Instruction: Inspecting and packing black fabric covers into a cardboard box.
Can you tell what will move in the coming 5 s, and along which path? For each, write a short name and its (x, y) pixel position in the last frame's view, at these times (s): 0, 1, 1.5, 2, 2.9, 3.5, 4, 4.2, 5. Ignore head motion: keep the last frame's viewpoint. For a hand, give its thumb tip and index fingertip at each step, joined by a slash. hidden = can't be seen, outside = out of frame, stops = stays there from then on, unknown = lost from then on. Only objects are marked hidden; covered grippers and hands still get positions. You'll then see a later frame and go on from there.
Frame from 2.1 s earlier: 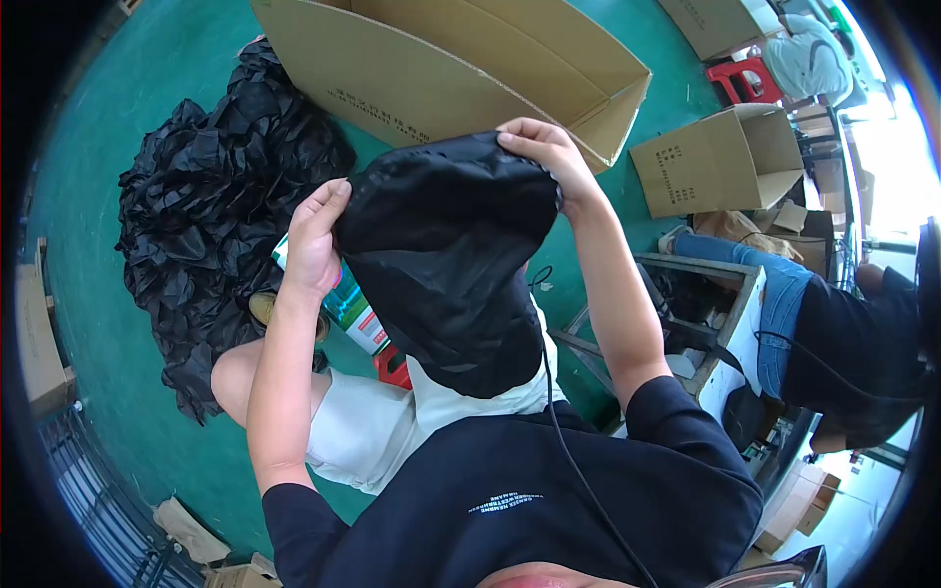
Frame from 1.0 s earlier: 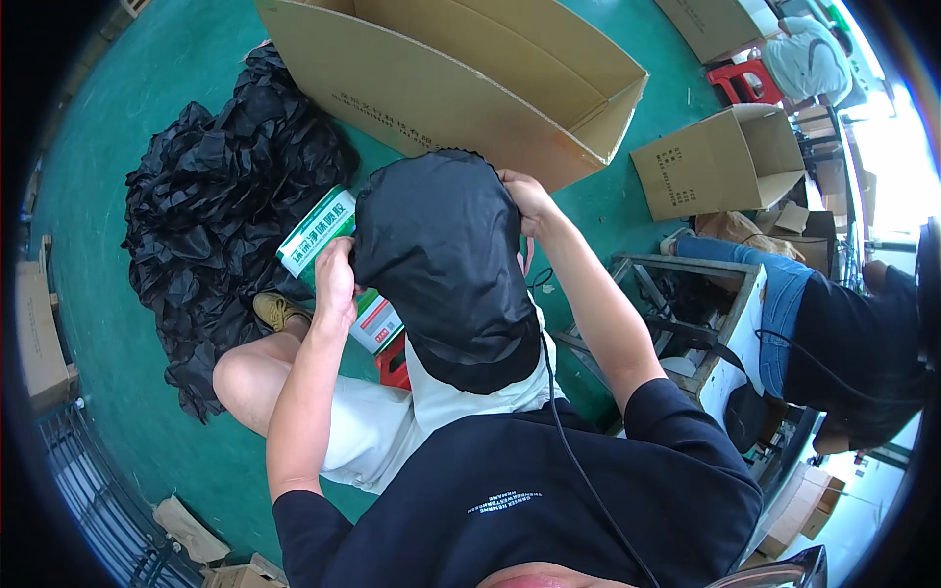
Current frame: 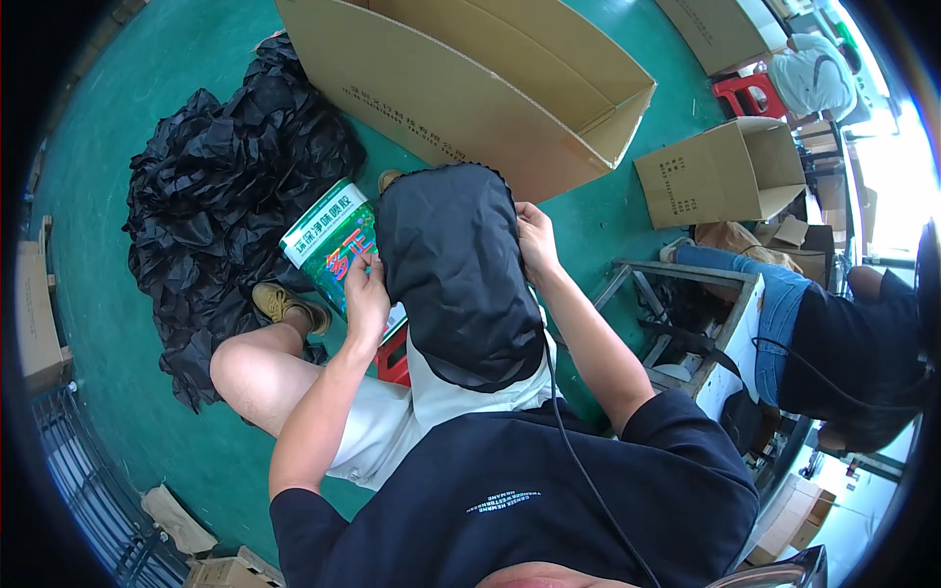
left hand: (374, 254)/(385, 263) (433, 335)/(434, 355) (435, 342)/(434, 353) (439, 348)/(435, 363) (457, 364)/(437, 371) (471, 396)/(438, 371) (445, 397)/(431, 381) (338, 296)/(327, 294) (271, 233)/(269, 223)
right hand: (505, 212)/(499, 209) (529, 275)/(535, 292) (525, 274)/(537, 291) (523, 278)/(536, 294) (433, 259)/(430, 198) (438, 252)/(431, 195) (444, 248)/(436, 192) (449, 244)/(442, 190) (460, 247)/(457, 192)

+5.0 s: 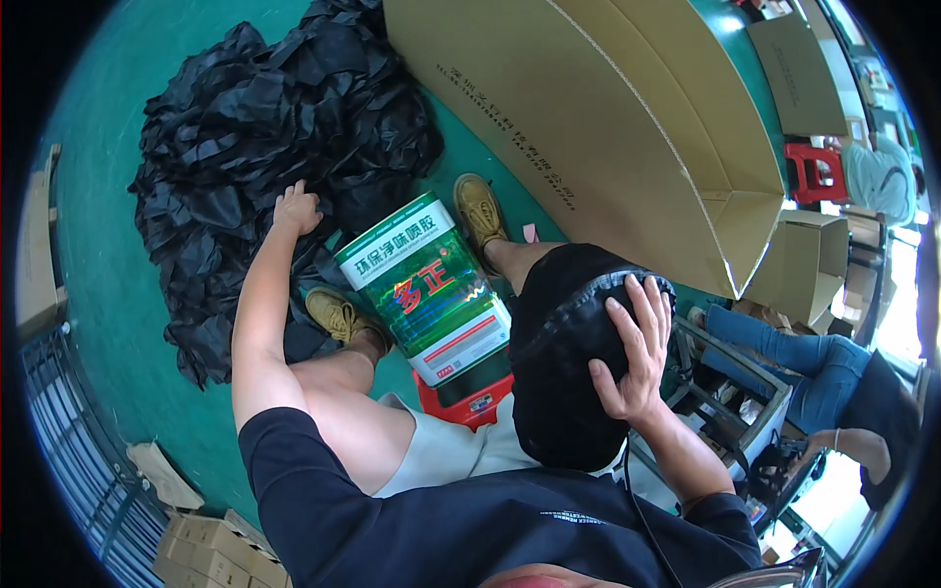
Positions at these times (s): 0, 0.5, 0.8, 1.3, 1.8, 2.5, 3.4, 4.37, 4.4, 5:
black fabric cover: hidden (319, 149) (335, 143) (361, 193) (339, 398) (540, 546) (654, 432) (608, 546) (607, 547) (618, 564)
left hand: (317, 216)/(315, 201) (308, 175)/(314, 174) (312, 153)/(314, 145) (207, 94)/(212, 45) (176, 300)/(154, 249) (647, 584)/(669, 557) (610, 406)/(661, 312) outside/(553, 549) outside/(566, 553) outside/(568, 560)
right hand: (595, 360)/(612, 301) (594, 354)/(611, 296) (584, 353)/(601, 298) (578, 350)/(597, 300) (582, 343)/(601, 297) (501, 508)/(535, 447) (732, 436)/(736, 382) (756, 496)/(668, 476) (747, 507)/(649, 488) (675, 552)/(646, 538)

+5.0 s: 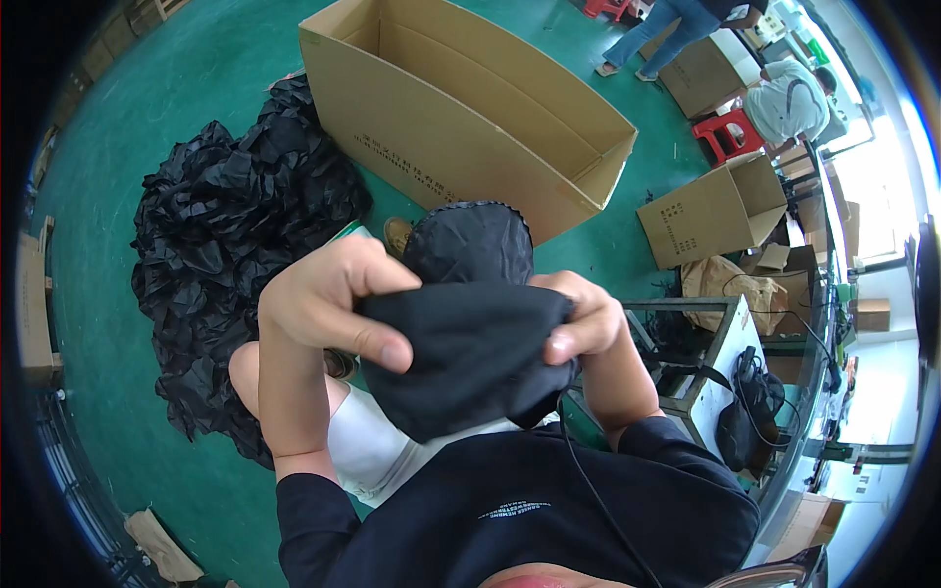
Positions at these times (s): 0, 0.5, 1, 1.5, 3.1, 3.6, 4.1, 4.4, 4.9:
black fabric cover: (465, 353) (536, 338) (544, 320) (505, 388) (548, 328) (545, 338) (499, 305) (494, 307) (523, 369)
left hand: (408, 366)/(404, 342) (435, 310)/(458, 290) (446, 278)/(453, 278) (378, 395)/(385, 382) (465, 301)/(472, 264) (460, 292)/(471, 281) (329, 271)/(353, 257) (369, 309)/(406, 284) (408, 375)/(419, 363)
right hand: (553, 356)/(514, 352) (640, 355)/(614, 329) (643, 341)/(616, 306) (619, 354)/(616, 359) (630, 345)/(624, 337) (623, 351)/(617, 351) (641, 291)/(631, 268) (610, 262)/(586, 245) (605, 294)/(589, 298)

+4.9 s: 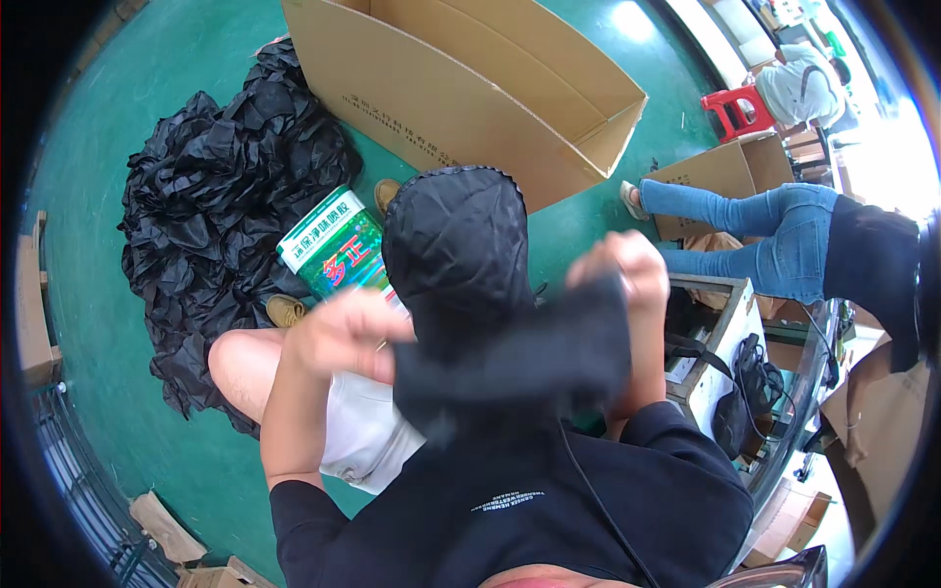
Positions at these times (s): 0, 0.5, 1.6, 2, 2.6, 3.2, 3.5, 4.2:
black fabric cover: (512, 360) (457, 245) (460, 269) (461, 271) (460, 280) stops
left hand: (385, 366)/(398, 351) (362, 162)/(384, 164) (377, 195)/(381, 201) (364, 225)/(363, 222) (376, 258)/(370, 252) (416, 305)/(415, 298) (427, 335)/(430, 345) (425, 334)/(430, 345)
right hand: (606, 278)/(589, 280) (518, 155)/(505, 157) (513, 220)/(510, 220) (533, 221)/(528, 217) (524, 253)/(520, 246) (530, 251)/(541, 236) (485, 252)/(498, 210) (456, 277)/(463, 214)

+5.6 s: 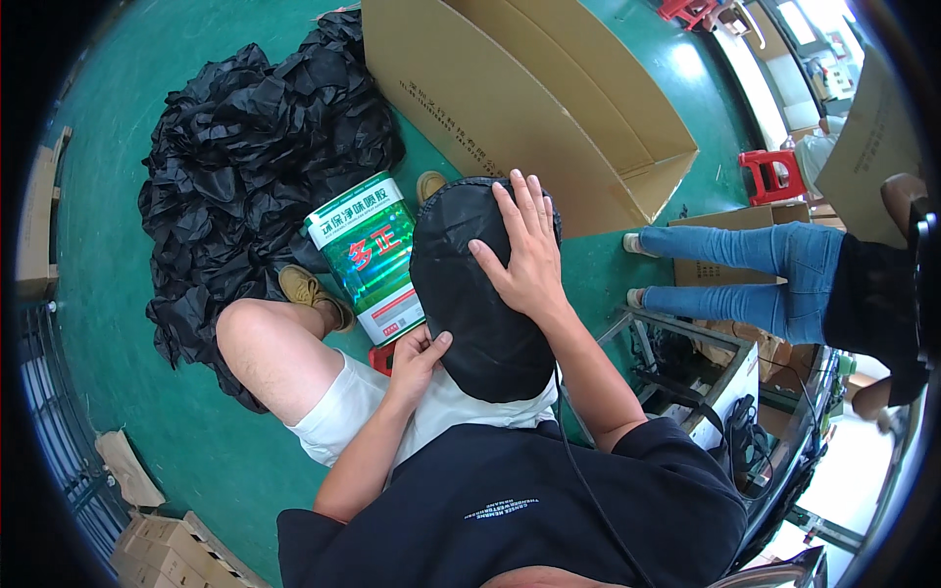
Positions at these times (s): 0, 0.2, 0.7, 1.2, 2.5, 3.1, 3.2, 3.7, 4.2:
black fabric cover: hidden hidden hidden hidden hidden hidden hidden (269, 145) (266, 125)
left hand: (448, 333)/(447, 344) (448, 332)/(446, 345) (450, 334)/(448, 344) (448, 332)/(443, 347) (273, 179)/(262, 190) (267, 163)/(265, 154) (260, 152)/(259, 148) (264, 161)/(260, 160) (260, 108)/(264, 118)

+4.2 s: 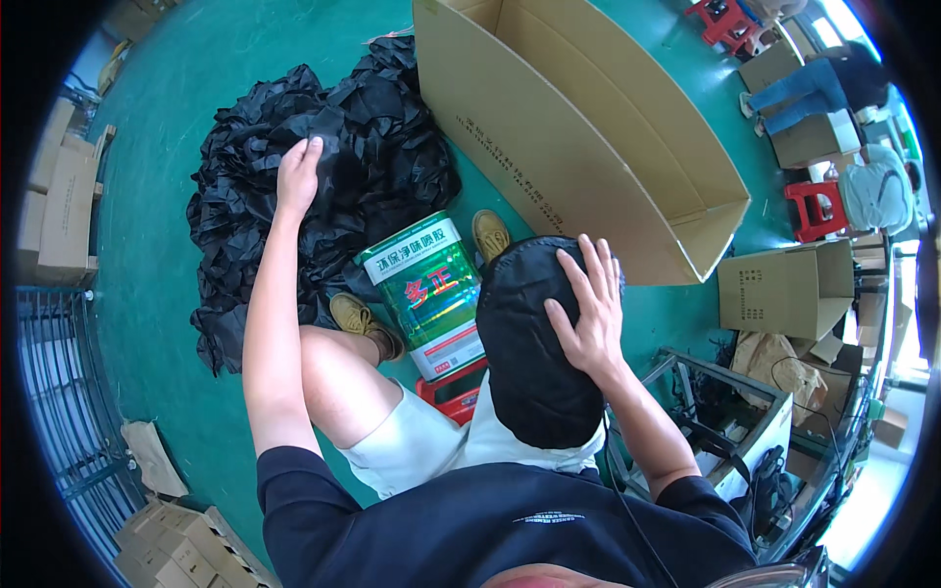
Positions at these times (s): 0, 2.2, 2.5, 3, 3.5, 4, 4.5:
black fabric cover: (326, 159) (338, 215) (343, 214) (555, 318) (589, 351) (403, 442) (450, 395)
left hand: (320, 141)/(324, 151) (314, 169)/(315, 162) (318, 172)/(315, 165) (512, 456)/(500, 446) (518, 453)/(502, 466) (289, 412)/(276, 372) (405, 391)/(415, 357)

